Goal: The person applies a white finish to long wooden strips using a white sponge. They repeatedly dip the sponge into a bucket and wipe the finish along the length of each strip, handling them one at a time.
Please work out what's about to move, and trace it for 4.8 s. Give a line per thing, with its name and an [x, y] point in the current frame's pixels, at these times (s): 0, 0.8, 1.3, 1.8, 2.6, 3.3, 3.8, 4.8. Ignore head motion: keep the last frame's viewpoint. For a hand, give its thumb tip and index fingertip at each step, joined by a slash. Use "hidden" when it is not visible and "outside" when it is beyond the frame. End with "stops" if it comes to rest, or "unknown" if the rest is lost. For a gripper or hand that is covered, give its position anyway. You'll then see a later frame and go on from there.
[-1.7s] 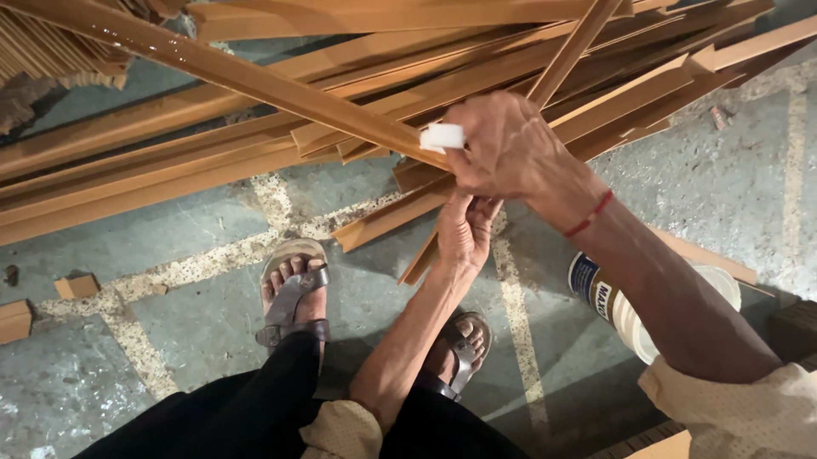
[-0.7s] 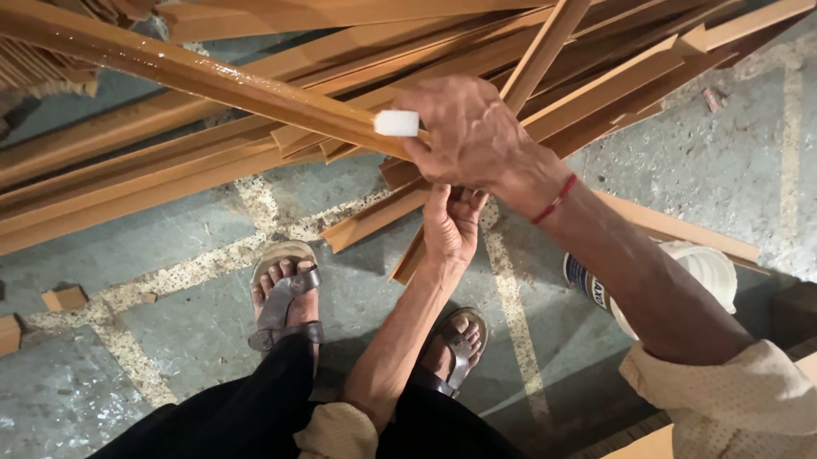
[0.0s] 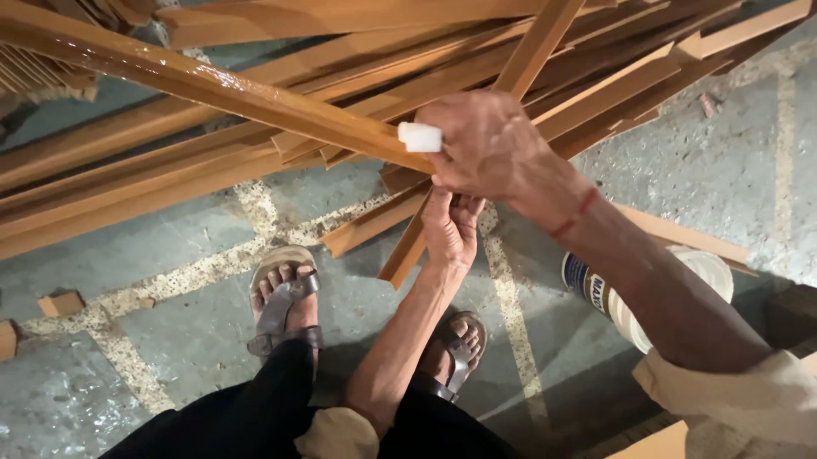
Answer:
long brown angled strip: [347, 129] [348, 127] [354, 129] [356, 133] [352, 129] [397, 147] [391, 149] [405, 148]
white foam sponge: [421, 138] [424, 145] [464, 156] [468, 85] [428, 143] [557, 183] [572, 209] [555, 182]
left hand: [440, 180]/[452, 167] [439, 179]/[451, 179] [437, 176]/[455, 170] [438, 183]/[456, 168] [444, 186]/[454, 170] [395, 173]/[411, 154] [393, 171]/[411, 160] [411, 176]/[430, 155]
right hand: [428, 137]/[429, 131] [440, 146]/[445, 149] [477, 160]/[469, 146] [463, 116]/[508, 119] [432, 140]/[434, 130] [551, 186]/[551, 175] [580, 224]/[578, 197] [584, 198]/[557, 188]

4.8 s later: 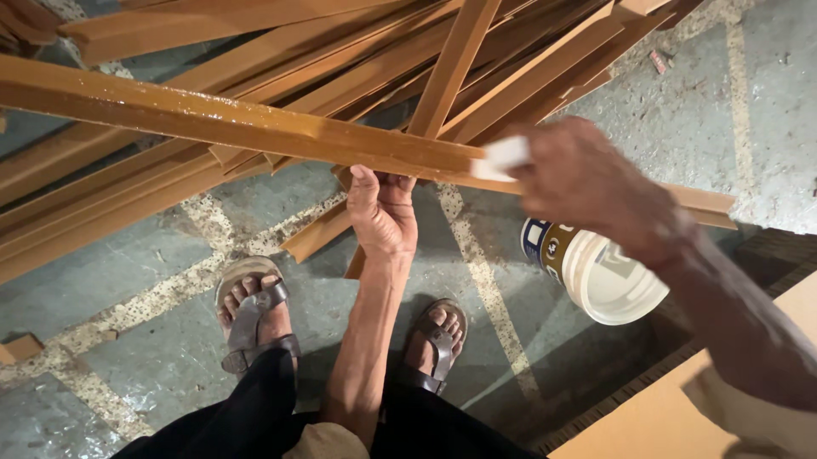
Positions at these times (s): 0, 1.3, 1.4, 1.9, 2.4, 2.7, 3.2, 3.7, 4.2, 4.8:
long brown angled strip: [345, 143] [347, 148] [347, 145] [354, 146] [360, 147] [348, 142] [364, 143] [384, 148] [356, 139] [354, 140]
white foam sponge: [502, 158] [534, 172] [496, 142] [495, 162] [462, 146] [466, 192] [462, 156] [630, 181] [417, 161] [504, 162]
left hand: [354, 172]/[373, 147] [370, 179]/[372, 150] [368, 180]/[371, 152] [364, 173]/[373, 146] [370, 173]/[379, 146] [367, 174]/[382, 151] [368, 173]/[373, 145] [368, 172]/[376, 147] [355, 167]/[375, 144] [354, 169]/[370, 144]
right hand: [532, 170]/[505, 163] [548, 192]/[539, 175] [504, 165]/[505, 144] [520, 162]/[499, 157] [477, 157]/[474, 121] [495, 187]/[467, 158] [464, 170]/[466, 151] [647, 194]/[636, 171] [447, 146]/[417, 129] [505, 162]/[492, 145]

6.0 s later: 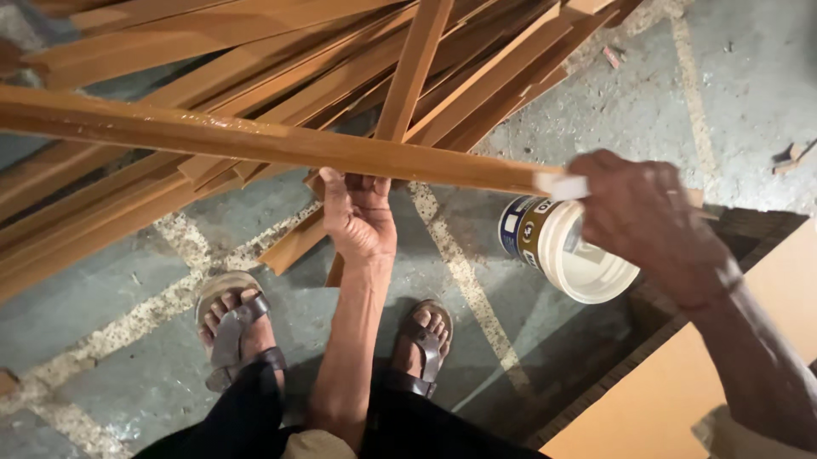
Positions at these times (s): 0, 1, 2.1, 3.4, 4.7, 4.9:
long brown angled strip: [332, 150] [412, 164] [439, 160] [449, 168] [382, 165] [371, 164]
white foam sponge: [563, 186] [721, 251] [582, 245] [708, 265] [579, 206] [514, 197]
left hand: [322, 176]/[341, 154] [339, 176]/[353, 162] [341, 176]/[327, 153] [362, 186]/[351, 153] [334, 182]/[348, 168] [336, 184]/[342, 172]
right hand: [589, 194]/[581, 173] [695, 260]/[707, 240] [591, 266]/[591, 256] [727, 276]/[721, 292] [579, 211]/[574, 186] [515, 195]/[506, 172]

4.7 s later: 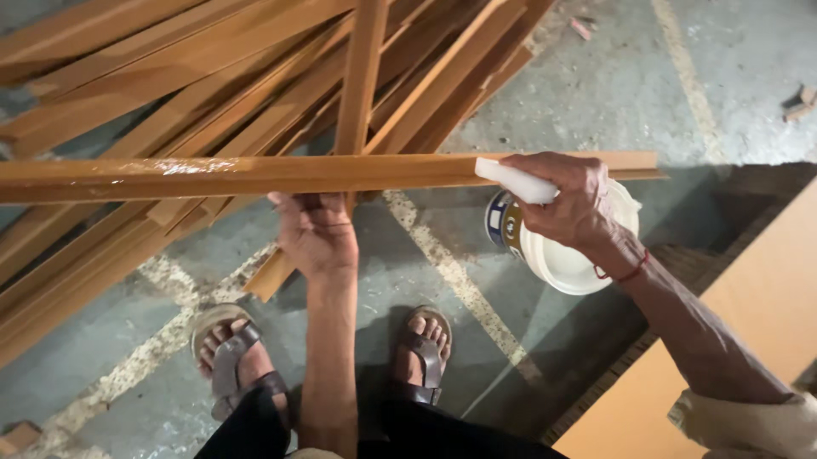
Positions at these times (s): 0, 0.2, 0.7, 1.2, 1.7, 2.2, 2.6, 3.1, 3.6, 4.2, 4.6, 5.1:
long brown angled strip: [319, 173] [309, 174] [305, 169] [256, 178] [220, 190] [204, 195] [209, 193] [215, 197] [220, 198] [245, 199] [249, 194] [252, 197]
white foam sponge: [517, 181] [449, 183] [333, 186] [435, 193] [447, 189] [273, 188] [440, 201] [358, 168] [277, 185] [423, 205] [455, 189] [375, 188]
left hand: [273, 198]/[286, 181] [276, 199]/[282, 186] [274, 195]/[275, 178] [186, 211]/[197, 197] [143, 227]/[169, 198] [140, 227]/[174, 196] [141, 224]/[172, 202] [153, 229]/[167, 187] [162, 223]/[175, 185] [183, 227]/[166, 201] [157, 225]/[171, 192] [153, 227]/[177, 186]
right hand: [519, 186]/[508, 162] [450, 181]/[436, 160] [351, 177]/[330, 160] [452, 204]/[436, 174] [444, 206]/[434, 174] [295, 181]/[263, 166] [459, 219]/[432, 188] [361, 198]/[368, 157] [284, 193]/[277, 174] [441, 216]/[424, 196] [447, 209]/[441, 187] [396, 182]/[387, 177]

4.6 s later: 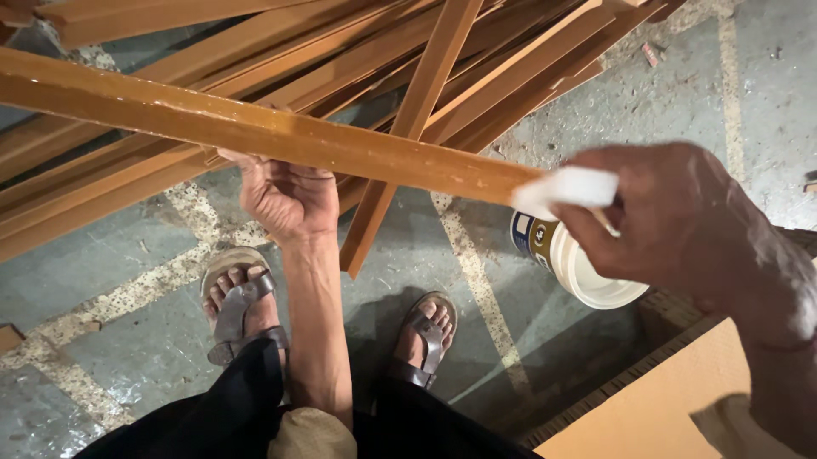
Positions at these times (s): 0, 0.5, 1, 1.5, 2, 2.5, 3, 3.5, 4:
long brown angled strip: [325, 145] [330, 150] [329, 151] [336, 153] [345, 151] [347, 155] [374, 161] stops
white foam sponge: [566, 190] [468, 170] [618, 200] [534, 180] [680, 213] [528, 187] [693, 219] [641, 213] [734, 244]
right hand: [553, 208]/[547, 185] [492, 169]/[483, 162] [621, 210]/[616, 194] [542, 185]/[532, 179] [677, 218]/[661, 199] [551, 189]/[531, 181] [698, 226]/[690, 205] [657, 225]/[641, 202] [757, 247]/[740, 226]

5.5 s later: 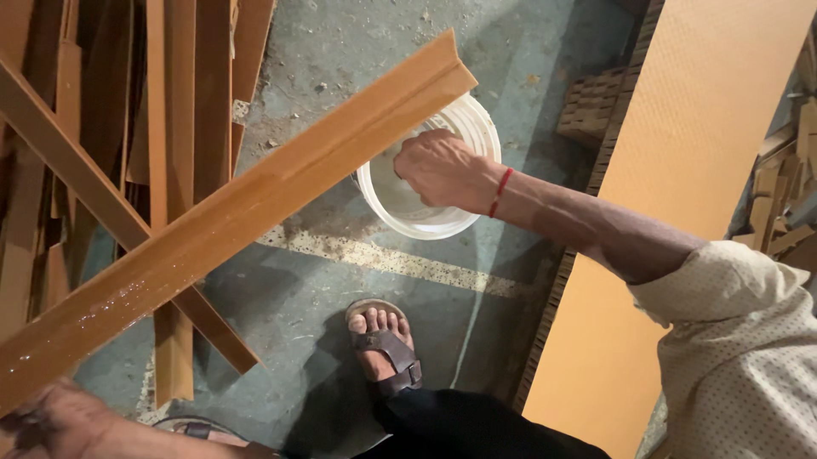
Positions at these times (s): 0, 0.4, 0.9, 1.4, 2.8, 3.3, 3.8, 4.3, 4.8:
long brown angled strip: [217, 227] [212, 222] [200, 233] [186, 240] [111, 305] [92, 315] [54, 344] outside outside
white foam sponge: hidden [446, 177] [513, 127] [519, 119] [391, 152] [294, 208] [138, 312] outside [8, 402]
left hand: outside/[3, 400] outside/[14, 400] outside/[20, 393] outside outside outside outside outside outside
right hand: [422, 181]/[419, 177] [474, 187]/[442, 165] [525, 131]/[534, 148] [542, 108]/[547, 141] [384, 162]/[375, 133] [300, 213]/[268, 190] [165, 314]/[98, 297] [41, 422]/outside [18, 396]/outside

